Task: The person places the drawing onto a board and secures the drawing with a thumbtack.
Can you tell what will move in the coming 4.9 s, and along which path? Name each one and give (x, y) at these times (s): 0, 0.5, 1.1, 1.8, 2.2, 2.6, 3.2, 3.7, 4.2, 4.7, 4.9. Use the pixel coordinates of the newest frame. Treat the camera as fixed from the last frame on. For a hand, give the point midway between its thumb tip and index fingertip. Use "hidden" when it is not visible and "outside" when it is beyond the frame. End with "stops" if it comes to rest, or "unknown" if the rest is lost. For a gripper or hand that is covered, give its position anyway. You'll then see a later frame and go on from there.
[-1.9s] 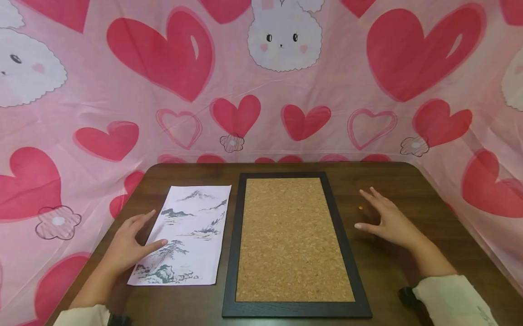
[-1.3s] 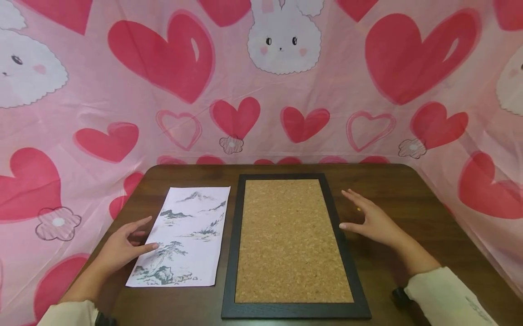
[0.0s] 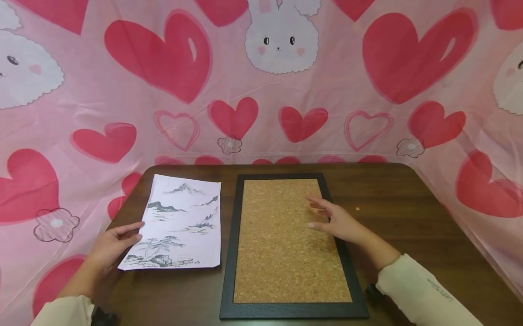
ink landscape drawing on white paper: (179, 222) (182, 215) (207, 212) (232, 213) (241, 215) (249, 214) (263, 216) (275, 223) (285, 229) stops
left hand: (144, 231) (144, 222) (168, 217) (194, 215) (203, 216) (208, 213) (224, 216) (235, 223) (246, 230) (249, 233) (249, 232)
right hand: (308, 212) (293, 213) (283, 212) (279, 207) (281, 208) (288, 208) (303, 210) (313, 216) (322, 221) stops

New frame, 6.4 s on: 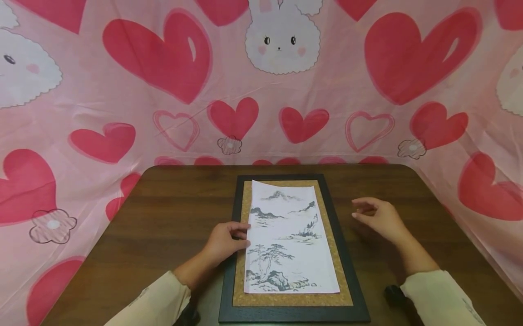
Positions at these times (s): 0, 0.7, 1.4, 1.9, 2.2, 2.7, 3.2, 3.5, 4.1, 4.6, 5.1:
small orange thumbtack: (358, 210) (358, 210) (358, 210) (358, 210) (358, 211) (358, 210) (353, 206) (346, 204) (333, 198) (321, 189) (310, 187)
right hand: (356, 210) (367, 208) (366, 209) (364, 211) (361, 211) (361, 211) (355, 206) (348, 204) (335, 198) (324, 189) (311, 187)

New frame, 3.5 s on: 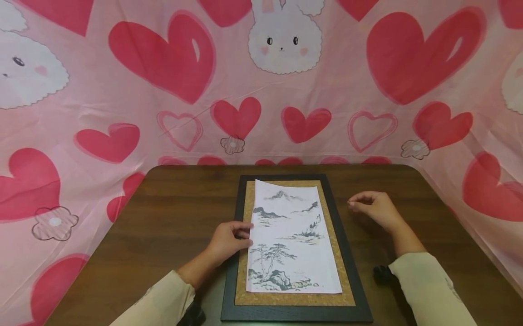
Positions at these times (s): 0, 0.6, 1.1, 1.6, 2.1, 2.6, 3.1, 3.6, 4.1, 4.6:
small orange thumbtack: (349, 203) (336, 197) (324, 187) (313, 186) (297, 187) (289, 188) (285, 190) stops
right hand: (351, 204) (338, 198) (327, 188) (314, 187) (298, 188) (289, 189) (285, 191) stops

